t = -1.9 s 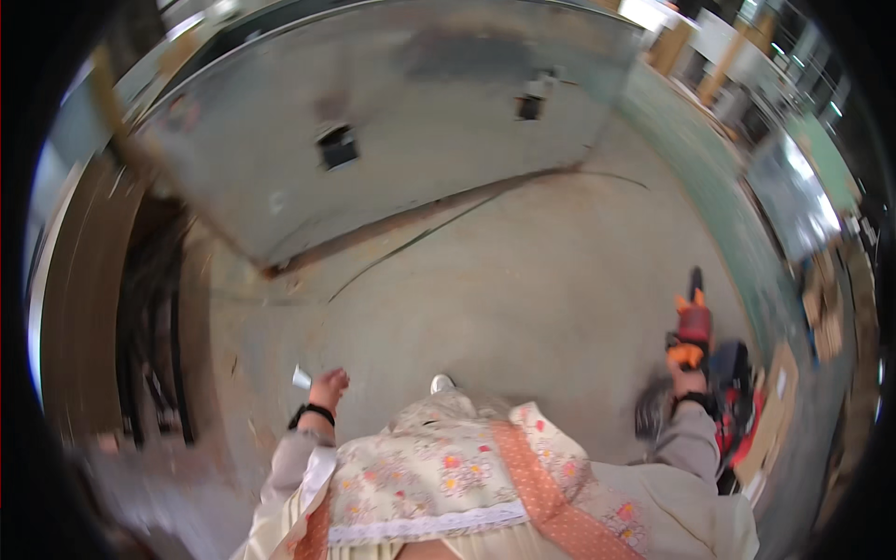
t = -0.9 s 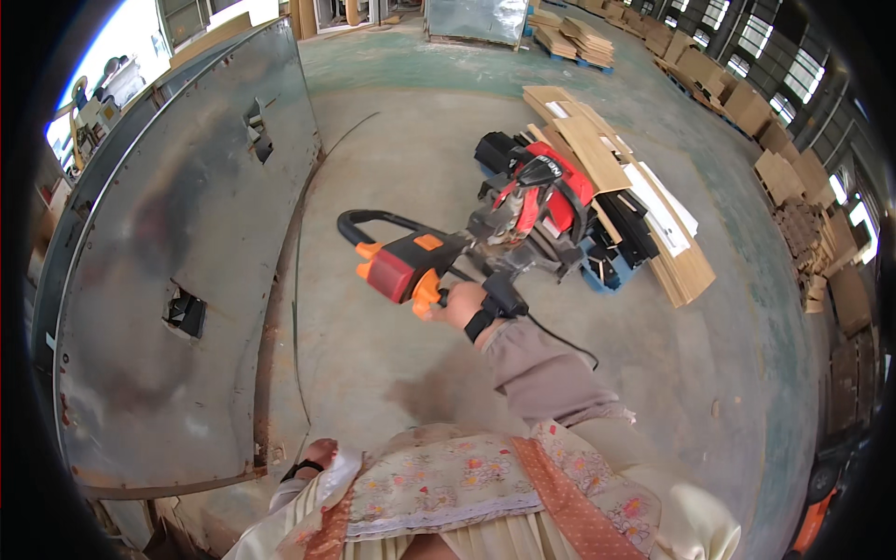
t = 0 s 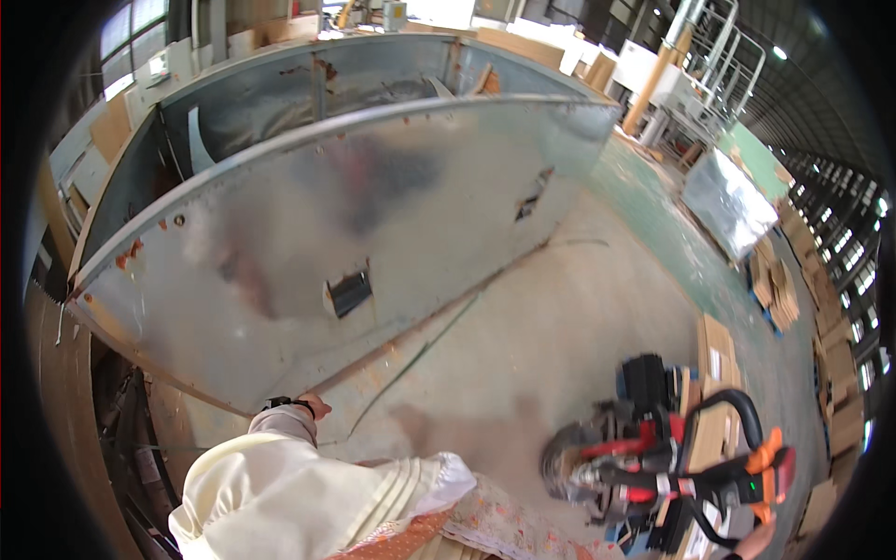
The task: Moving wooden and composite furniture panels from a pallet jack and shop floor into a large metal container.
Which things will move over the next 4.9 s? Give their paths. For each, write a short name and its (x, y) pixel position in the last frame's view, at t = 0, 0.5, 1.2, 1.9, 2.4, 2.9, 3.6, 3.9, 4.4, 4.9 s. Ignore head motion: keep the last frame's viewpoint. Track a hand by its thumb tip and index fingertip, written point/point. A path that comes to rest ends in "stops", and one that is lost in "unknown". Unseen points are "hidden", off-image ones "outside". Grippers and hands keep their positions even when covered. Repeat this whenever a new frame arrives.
left hand: (334, 409)/(326, 412) (450, 382)/(447, 383) (451, 342)/(446, 346) (481, 315)/(477, 315) (598, 259)/(593, 263) (629, 220)/(629, 222) (706, 277)/(704, 275) (725, 319)/(724, 319) (712, 381)/(707, 381) (693, 374)/(687, 378)
right hand: (768, 516)/(770, 510) (772, 391)/(771, 392) (592, 280)/(587, 284) (629, 311)/(625, 314) (649, 296)/(646, 298) (652, 316)/(648, 323) (699, 323)/(695, 327) (671, 329)/(667, 331) (683, 379)/(674, 385) (678, 395)/(673, 402)

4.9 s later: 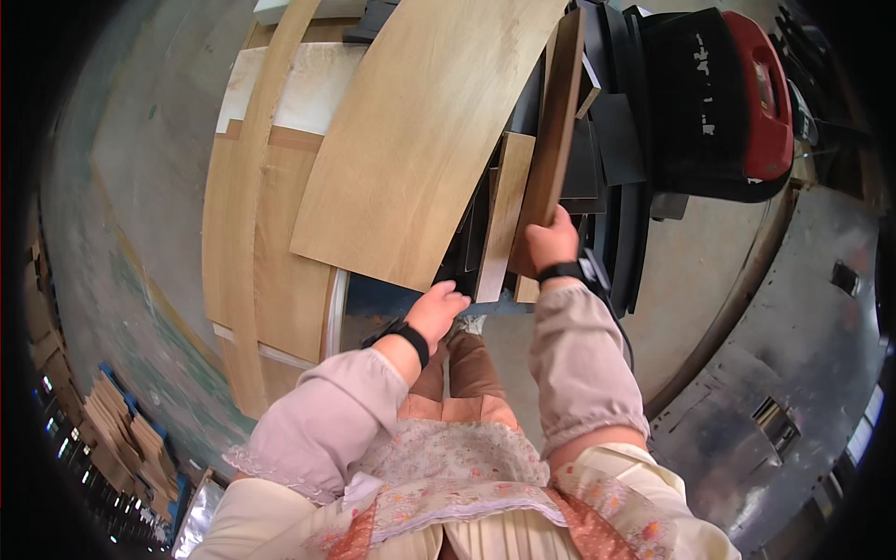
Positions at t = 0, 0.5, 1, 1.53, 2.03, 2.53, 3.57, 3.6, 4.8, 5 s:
brown wooden plank with pale strip: (552, 140) (549, 179) (561, 193) (586, 261) (616, 433) (691, 549) hidden hidden hidden hidden
short light wood strip with dark offcuts: (504, 213) (502, 211) (513, 214) (494, 223) (413, 251) (491, 272) (799, 365) (799, 366) hidden hidden
left hand: (468, 296)/(458, 284) (512, 255)/(487, 248) (522, 256)/(491, 250) (506, 252)/(487, 244) (426, 290)/(408, 275) (572, 390)/(561, 346) (809, 416)/(809, 407) (810, 415)/(809, 407) (617, 370)/(607, 360) (399, 440)/(377, 428)
right hand: (538, 228)/(544, 208) (537, 265)/(550, 242) (552, 270)/(552, 252) (570, 377)/(567, 346) (575, 533)/(579, 502) outside unknown

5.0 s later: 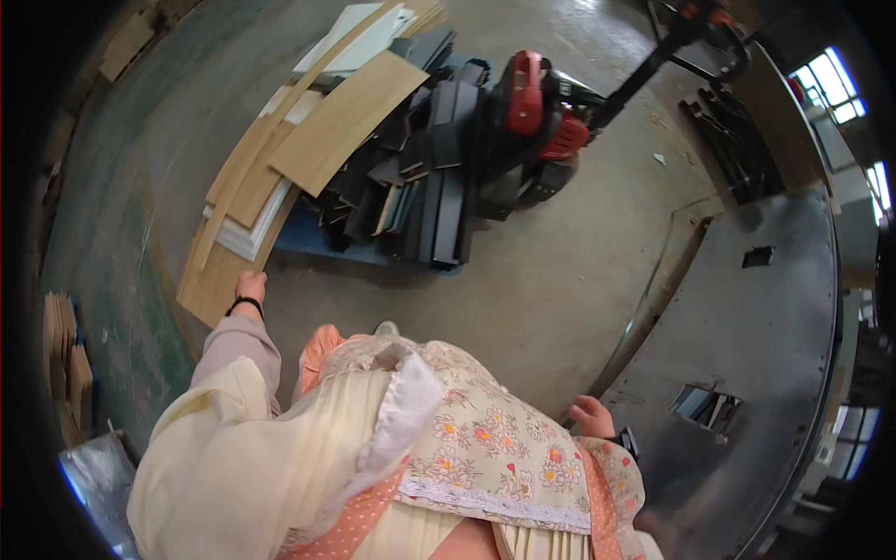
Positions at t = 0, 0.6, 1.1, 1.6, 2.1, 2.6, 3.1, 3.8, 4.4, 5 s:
long glossy black panels: (437, 189) (437, 189) (437, 189) (433, 193) (442, 201) (453, 200) (446, 186) (410, 176) (410, 159) (405, 121)
long narrow black panels: (459, 189) (459, 189) (459, 189) (462, 194) (468, 194) (466, 193) (464, 192) (464, 199) (468, 171) (444, 154)
left hand: (263, 280)/(256, 278) (315, 283)/(308, 283) (406, 257)/(391, 256) (421, 254)/(397, 250) (426, 249)/(412, 239) (439, 237)/(434, 241) (438, 234)/(435, 233) (394, 226)/(392, 221) (393, 216)/(392, 213) (378, 192)/(385, 192)
right hand: (575, 407)/(579, 399) (460, 290)/(467, 286) (477, 243)/(485, 254) (472, 236)/(472, 248) (476, 236)/(470, 252) (478, 239)/(468, 252) (454, 231)/(463, 240) (456, 241)/(471, 244) (468, 223)/(480, 222) (457, 225)/(463, 224)

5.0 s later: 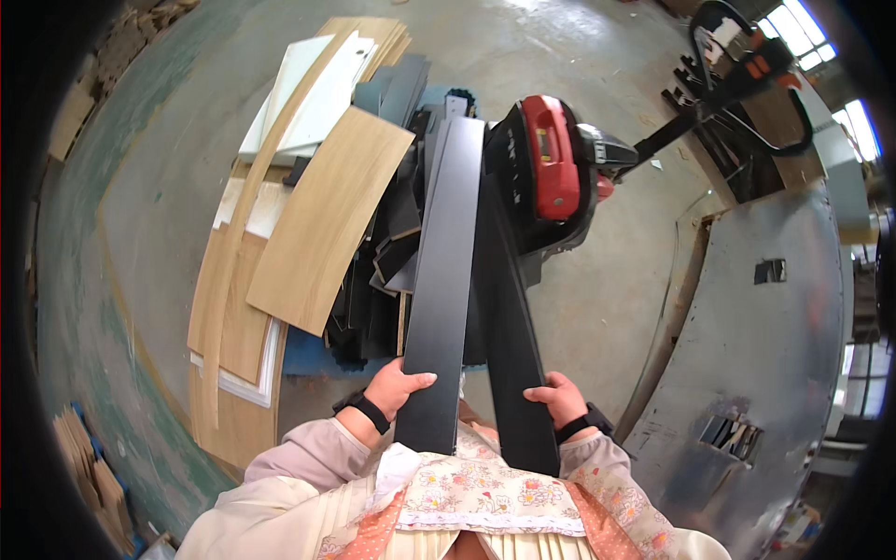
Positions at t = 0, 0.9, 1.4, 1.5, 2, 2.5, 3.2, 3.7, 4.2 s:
long glossy black panels: (445, 273) (824, 393) hidden hidden hidden hidden hidden hidden hidden
long narrow black panels: (507, 315) (806, 427) hidden hidden hidden hidden hidden hidden hidden
long matte black boards: (468, 264) (468, 264) (468, 264) (468, 264) (468, 264) (468, 264) (476, 289) (485, 277) (539, 338)
left hand: (434, 378)/(435, 363) (726, 504)/(735, 471) unknown
right hand: (529, 392)/(533, 383) (739, 487)/(753, 466) (788, 520)/(796, 505) (747, 505)/(749, 493) (608, 493)/(603, 490) (498, 375)/(511, 364) (484, 336)/(480, 330) (502, 371)/(510, 355) (553, 490)/(583, 456)

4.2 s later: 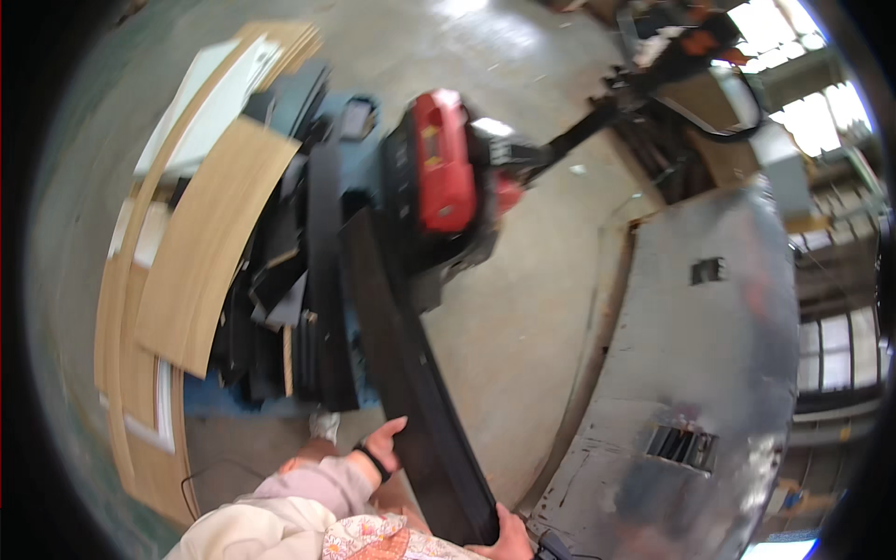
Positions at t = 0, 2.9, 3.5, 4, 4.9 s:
stack of long black panels with white mark: (326, 273) (326, 273) (327, 320) (337, 315) (357, 306)
left hand: (403, 420)/(420, 421) (306, 432)/(291, 420) (329, 412)/(328, 403) (355, 402)/(343, 396) (351, 308)/(362, 310)
right hand: (470, 545)/(502, 504) (374, 415)/(386, 394) (343, 379)/(343, 372) (358, 386)/(359, 370) (392, 410)/(401, 386)

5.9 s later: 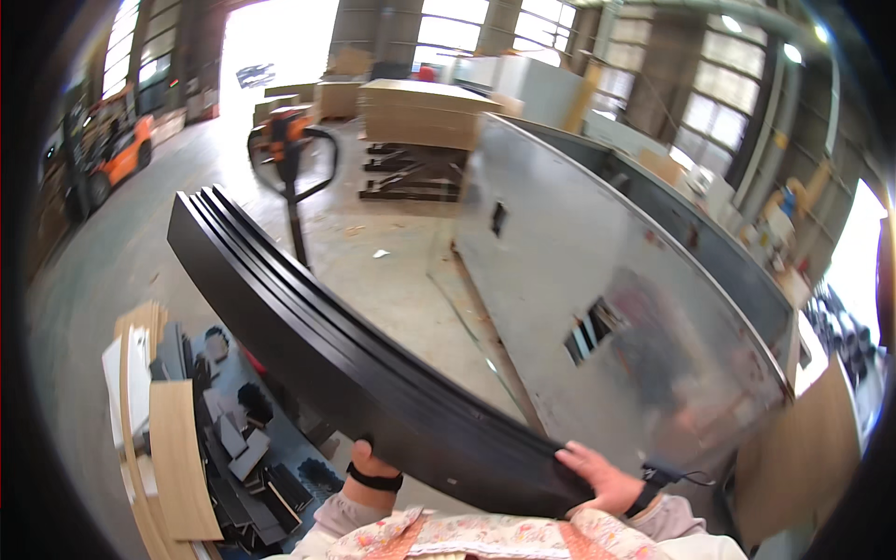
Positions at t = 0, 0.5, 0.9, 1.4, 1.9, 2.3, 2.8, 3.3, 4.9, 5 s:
stack of long black panels with white mark: (371, 385) (687, 295) (727, 218) hidden hidden hidden hidden hidden hidden hidden
bundle of short black chipboard offcuts: (287, 490) (287, 490) (287, 490) (287, 490) (287, 490) (287, 490) (287, 490) (283, 486) (286, 451) (286, 451)
left hand: (355, 445)/(387, 419) (650, 308)/(677, 298) (715, 219)/(721, 227) (576, 322)/(577, 325) (328, 541)/(328, 538) outside outside/(291, 559) (299, 511)/(284, 513) (268, 457)/(269, 475) (267, 458)/(268, 472)
right hand: (571, 517)/(562, 456) (767, 461)/(768, 433) (810, 321)/(807, 329) (734, 333)/(738, 314) (567, 455)/(560, 445) (486, 489)/(484, 481) (335, 517)/(338, 505) (298, 479)/(318, 474) (301, 465)/(314, 451) (300, 465)/(314, 450)

